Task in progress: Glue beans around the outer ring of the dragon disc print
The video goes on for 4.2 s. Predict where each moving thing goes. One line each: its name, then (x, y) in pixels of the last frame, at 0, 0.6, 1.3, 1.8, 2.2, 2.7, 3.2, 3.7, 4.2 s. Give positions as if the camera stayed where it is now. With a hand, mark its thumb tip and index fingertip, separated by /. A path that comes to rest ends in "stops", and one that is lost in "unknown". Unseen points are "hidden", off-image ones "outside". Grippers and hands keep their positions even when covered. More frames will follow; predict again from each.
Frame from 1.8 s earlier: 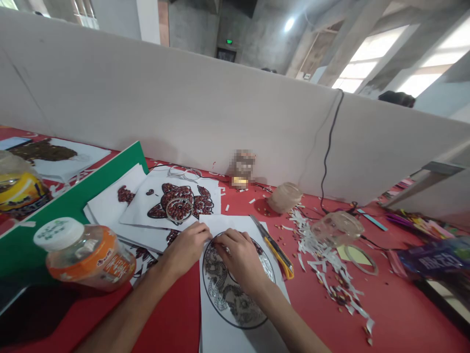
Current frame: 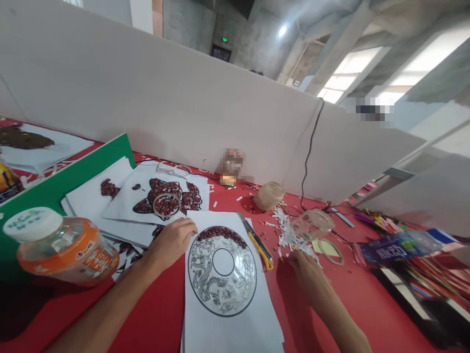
dark red bean: (288, 258) (204, 243) (202, 239) hidden hidden hidden hidden hidden hidden
dark red bean: hidden hidden hidden hidden hidden hidden hidden (310, 282) (245, 250)
right hand: (292, 259)/(291, 264) (208, 243)/(202, 246) (208, 242)/(198, 238) (208, 251)/(197, 243) (212, 252)/(197, 238) (296, 272)/(284, 264) (318, 289)/(309, 288) (311, 289)/(313, 293) (250, 254)/(244, 255)

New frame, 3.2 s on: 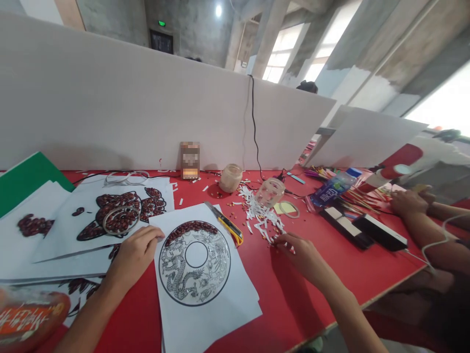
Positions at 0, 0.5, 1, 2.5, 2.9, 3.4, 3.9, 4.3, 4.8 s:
dark red bean: hidden (273, 239) (209, 235) hidden hidden hidden hidden hidden hidden
dark red bean: hidden hidden hidden hidden hidden hidden hidden (270, 240) (188, 244)
right hand: (278, 243)/(273, 245) (275, 244)/(276, 247) (213, 238)/(210, 240) (176, 259)/(165, 250) (178, 254)/(165, 244) (251, 241)/(242, 236) (275, 243)/(272, 246) (274, 241)/(274, 247) (194, 243)/(187, 250)

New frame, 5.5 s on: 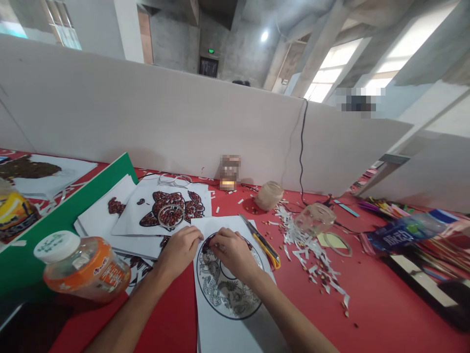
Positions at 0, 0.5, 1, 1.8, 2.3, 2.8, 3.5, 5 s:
dark red bean: hidden hidden hidden hidden hidden (297, 262) (205, 245) hidden
right hand: (213, 246)/(210, 248) (226, 253)/(210, 247) (222, 256)/(209, 244) (315, 272)/(305, 268) (328, 282)/(322, 284) (302, 263)/(296, 264) (213, 248)/(205, 246) (278, 262)/(265, 256)

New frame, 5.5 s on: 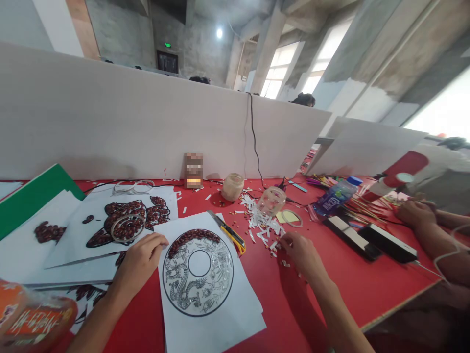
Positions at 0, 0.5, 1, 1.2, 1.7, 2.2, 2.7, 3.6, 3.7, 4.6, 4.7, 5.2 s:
dark red bean: hidden (279, 235) (183, 242) (176, 244) (181, 242) hidden hidden hidden hidden hidden hidden hidden
right hand: (282, 238)/(282, 244) (280, 238)/(276, 238) (192, 244)/(183, 248) (185, 244)/(177, 245) (191, 243)/(178, 245) (189, 252)/(178, 244) (193, 251)/(177, 247) (297, 250)/(296, 253) (292, 251)/(292, 254) (197, 242)/(191, 246) (193, 240)/(188, 244) (190, 241)/(186, 245)

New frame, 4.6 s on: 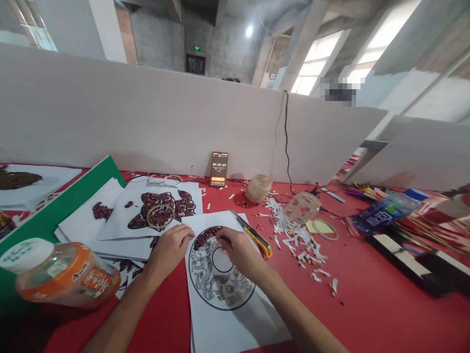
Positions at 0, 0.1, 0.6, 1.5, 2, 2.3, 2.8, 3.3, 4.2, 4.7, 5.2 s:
right hand: (221, 239)/(216, 242) (217, 237)/(212, 240) (214, 237)/(210, 241) (219, 248)/(207, 244) (222, 249)/(208, 238) (220, 250)/(208, 240) (272, 230)/(263, 227) (248, 204)/(244, 207) (215, 237)/(216, 240) (214, 236)/(214, 240) (223, 243)/(215, 240)

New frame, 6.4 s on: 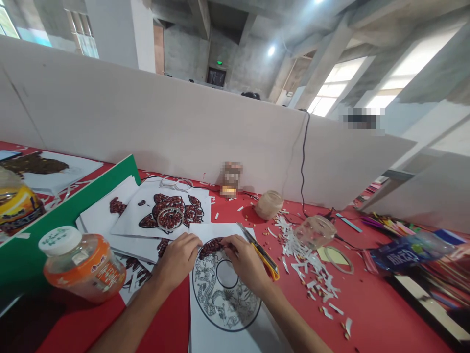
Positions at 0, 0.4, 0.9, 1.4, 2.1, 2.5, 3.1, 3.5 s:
small cloudy glass jar: (269, 205) (269, 205) (269, 205) (269, 205) (269, 205) (272, 210) (271, 218) (273, 219)
right hand: (229, 247)/(221, 246) (226, 250)/(219, 250) (230, 256)/(220, 251) (244, 254)/(224, 243) (268, 208)/(290, 196) (265, 214)/(277, 200) (282, 222)/(265, 209) (285, 223)/(265, 210)

